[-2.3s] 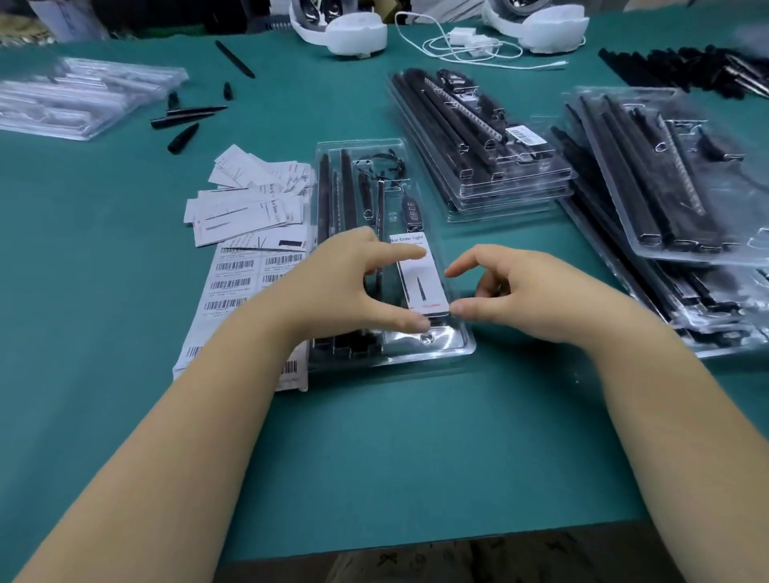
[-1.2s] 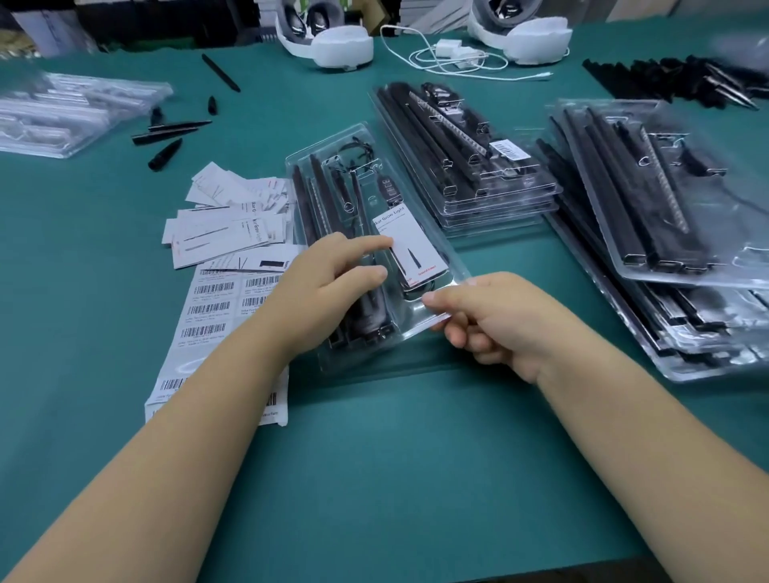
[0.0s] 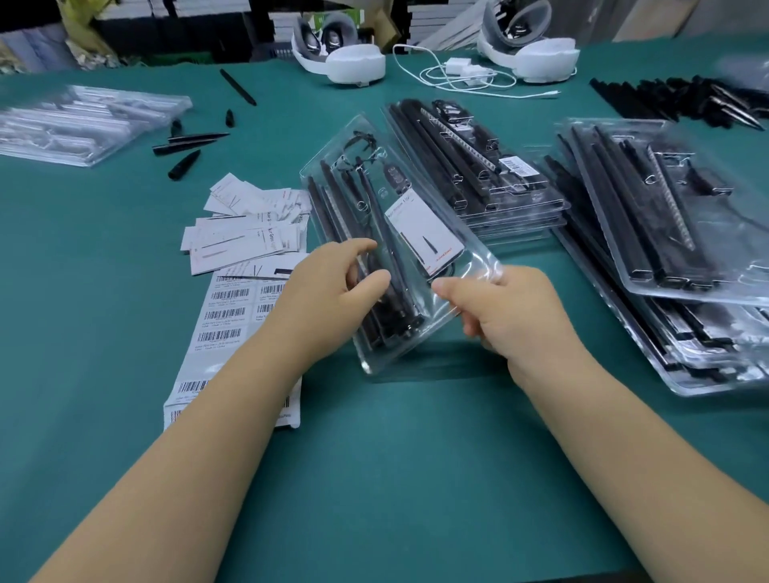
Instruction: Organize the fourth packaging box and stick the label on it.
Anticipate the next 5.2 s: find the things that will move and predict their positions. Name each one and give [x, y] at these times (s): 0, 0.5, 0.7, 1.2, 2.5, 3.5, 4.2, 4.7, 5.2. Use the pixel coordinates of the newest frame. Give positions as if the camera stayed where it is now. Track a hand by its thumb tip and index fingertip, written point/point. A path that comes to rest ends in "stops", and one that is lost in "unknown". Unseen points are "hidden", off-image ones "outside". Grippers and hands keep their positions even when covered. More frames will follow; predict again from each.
clear blister pack with black rods and white card: [390, 240] [338, 235] [336, 266] [349, 292] [380, 328] [399, 333] [408, 334] [405, 331] [403, 343]
sheet of barcode stickers: [231, 331] [231, 331] [231, 331] [231, 331] [231, 331] [231, 331] [231, 331] [231, 331] [241, 358]
left hand: [385, 264]/[382, 233] [299, 179]/[371, 224] [343, 248]/[347, 253] [329, 263]/[309, 244] [344, 265]/[340, 274] [302, 189]/[301, 206] [335, 167]/[332, 174] [260, 256]/[251, 255] [264, 365]/[253, 289]
right hand: [434, 278]/[464, 312] [406, 311]/[414, 320] [393, 372]/[380, 370] [326, 367]/[380, 381] [393, 304]/[426, 257] [404, 290]/[441, 256] [404, 292]/[433, 272] [414, 288]/[437, 268] [421, 298]/[437, 268]

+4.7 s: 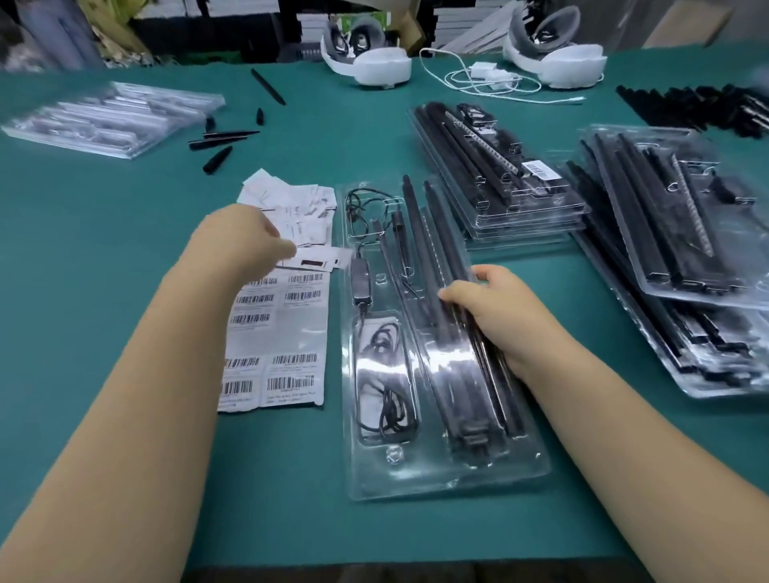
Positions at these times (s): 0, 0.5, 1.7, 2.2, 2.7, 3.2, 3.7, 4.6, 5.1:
clear blister pack with black rods and white card: [423, 325] [421, 336] [407, 342] stops
sheet of barcode stickers: [279, 337] [269, 342] [311, 262] [322, 272] [311, 313] [286, 312] [245, 308] stops
barcode label: hidden hidden [331, 253] [321, 261] [341, 258] [265, 222] [334, 249] [412, 214] [413, 243]
left hand: [288, 247]/[280, 247] [289, 350]/[279, 279] [332, 274]/[316, 241] [364, 259]/[350, 243] [342, 261]/[341, 284] [238, 203]/[233, 240] [325, 222]/[323, 255] [332, 290]/[325, 299] [354, 255]/[360, 249]
right hand: [433, 284]/[455, 266] [440, 294]/[456, 267] [362, 269]/[343, 240] [356, 261]/[352, 212] [343, 275]/[339, 223] [329, 315]/[311, 298] [347, 261]/[357, 270] [427, 210]/[423, 210] [427, 230]/[422, 234]

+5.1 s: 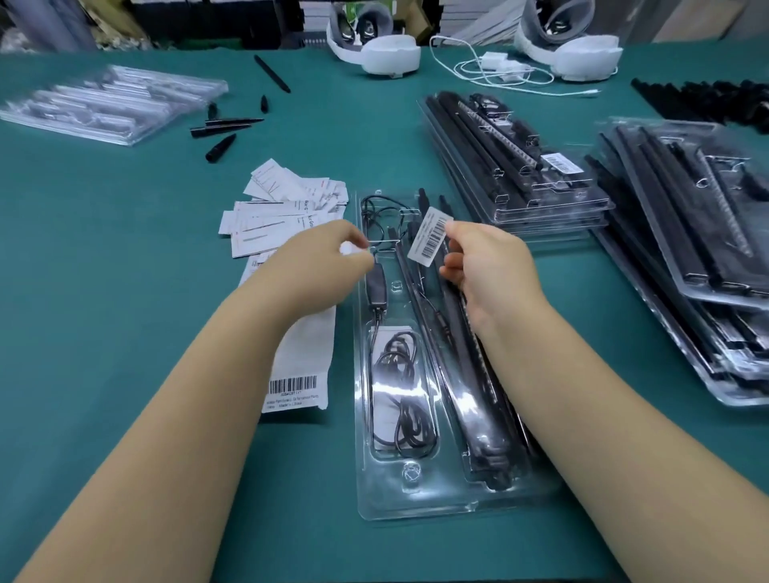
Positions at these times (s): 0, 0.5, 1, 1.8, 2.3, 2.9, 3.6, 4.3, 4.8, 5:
clear blister pack with black rods and white card: [433, 337] [440, 355] stops
barcode label: [430, 237] [391, 202] [380, 221] [380, 219] [380, 225] stops
left hand: [368, 249]/[374, 243] [381, 229]/[357, 216] [392, 231]/[357, 211] [391, 229]/[368, 206] [393, 230]/[374, 221] [413, 261]/[367, 217] [402, 278]/[384, 240] [410, 274]/[389, 218] [405, 270]/[383, 239] [400, 266]/[383, 229]
right hand: [446, 223]/[441, 228] [394, 188]/[396, 201] [385, 203]/[400, 206] [392, 206]/[411, 215] [384, 214]/[399, 219] [365, 202]/[411, 197] [380, 218]/[371, 206] [381, 226]/[380, 209] [388, 220]/[385, 209] [384, 229]/[384, 205]

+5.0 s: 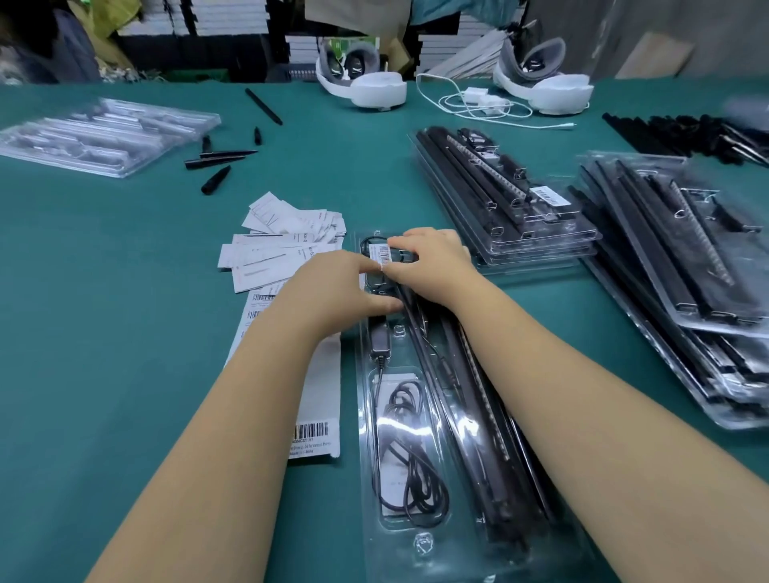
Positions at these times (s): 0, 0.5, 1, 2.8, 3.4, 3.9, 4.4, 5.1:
clear blister pack with black rods and white card: [445, 382] [445, 382] [422, 385] [398, 242] [380, 220] [469, 164] [522, 175] [509, 172]
barcode label: [380, 254] [380, 254] [388, 245] [512, 217] [478, 198] [540, 175] [565, 184] [559, 184]
left hand: [403, 297]/[383, 260] [381, 286]/[332, 304] [389, 287]/[345, 313] [165, 225]/[225, 232] [367, 219]/[364, 221] [467, 179]/[458, 174] [505, 162]/[481, 188] [642, 186]/[575, 240]
right hand: [383, 260]/[382, 235] [473, 304]/[478, 275] [466, 325]/[457, 327] [582, 240]/[557, 243] [514, 264]/[496, 274] [539, 229]/[536, 217] [511, 274]/[534, 240] [515, 275]/[520, 271]

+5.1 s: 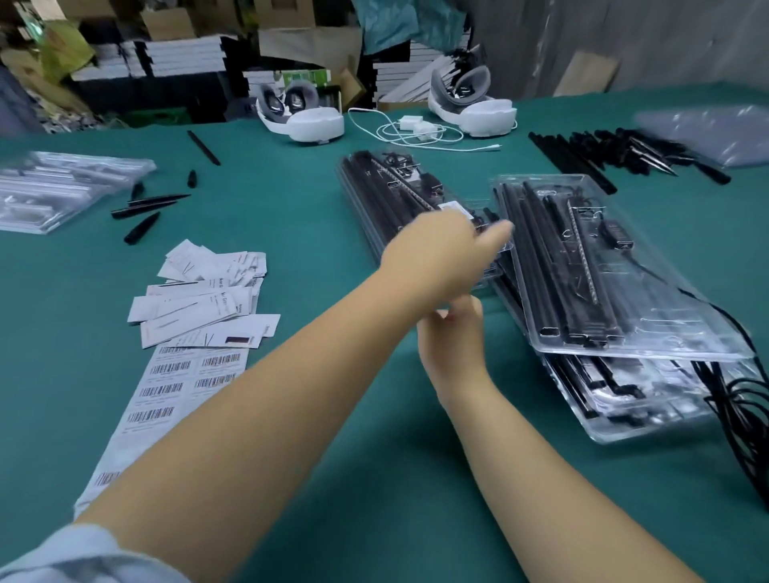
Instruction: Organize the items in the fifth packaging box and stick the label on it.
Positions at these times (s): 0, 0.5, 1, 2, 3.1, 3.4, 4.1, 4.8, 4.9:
clear blister pack with black rods: [595, 264] [586, 237] [576, 205] [273, 279] [267, 299] [267, 299] [267, 299] [287, 292] [290, 303]
black power cable: [733, 403] [733, 403] [736, 316] [463, 389] [422, 393] [309, 329] [363, 342] [415, 356] [429, 350]

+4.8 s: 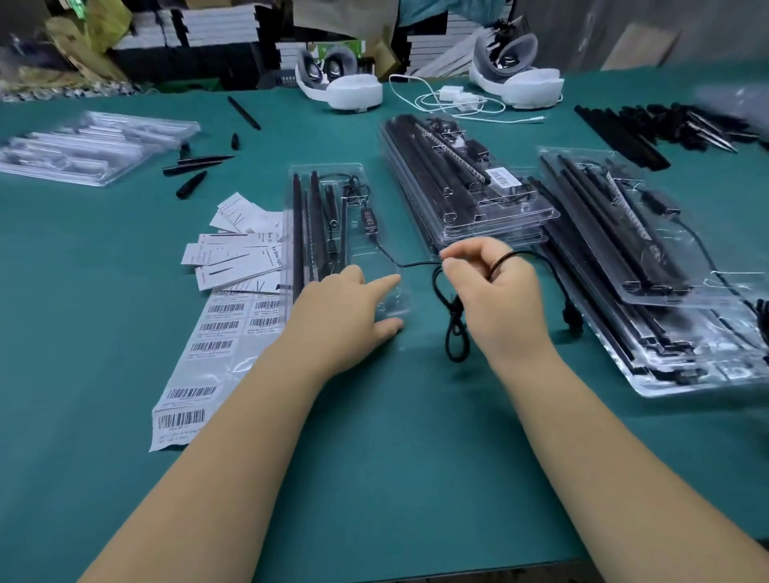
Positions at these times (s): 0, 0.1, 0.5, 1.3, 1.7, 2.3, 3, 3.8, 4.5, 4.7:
clear blister pack with black rods: [342, 238] [347, 247] [353, 288] [357, 300] stops
black power cable: [457, 313] [471, 308] [570, 249] [403, 297] [346, 263] [419, 340] [418, 350] [412, 332] [393, 286] [374, 301]
left hand: [408, 308]/[402, 256] [403, 322]/[408, 272] [375, 410]/[375, 362] [394, 268]/[381, 304] [303, 238]/[303, 260] [404, 296]/[394, 239] [401, 296]/[396, 256] [384, 278]/[381, 283] [387, 288]/[379, 322] [398, 240]/[399, 297]
right hand: [446, 262]/[440, 261] [464, 257]/[459, 248] [556, 239]/[522, 218] [437, 261]/[420, 250] [453, 254]/[480, 304] [433, 297]/[416, 306] [428, 298]/[420, 311] [454, 277]/[443, 294] [456, 267]/[432, 241] [436, 251]/[433, 251]

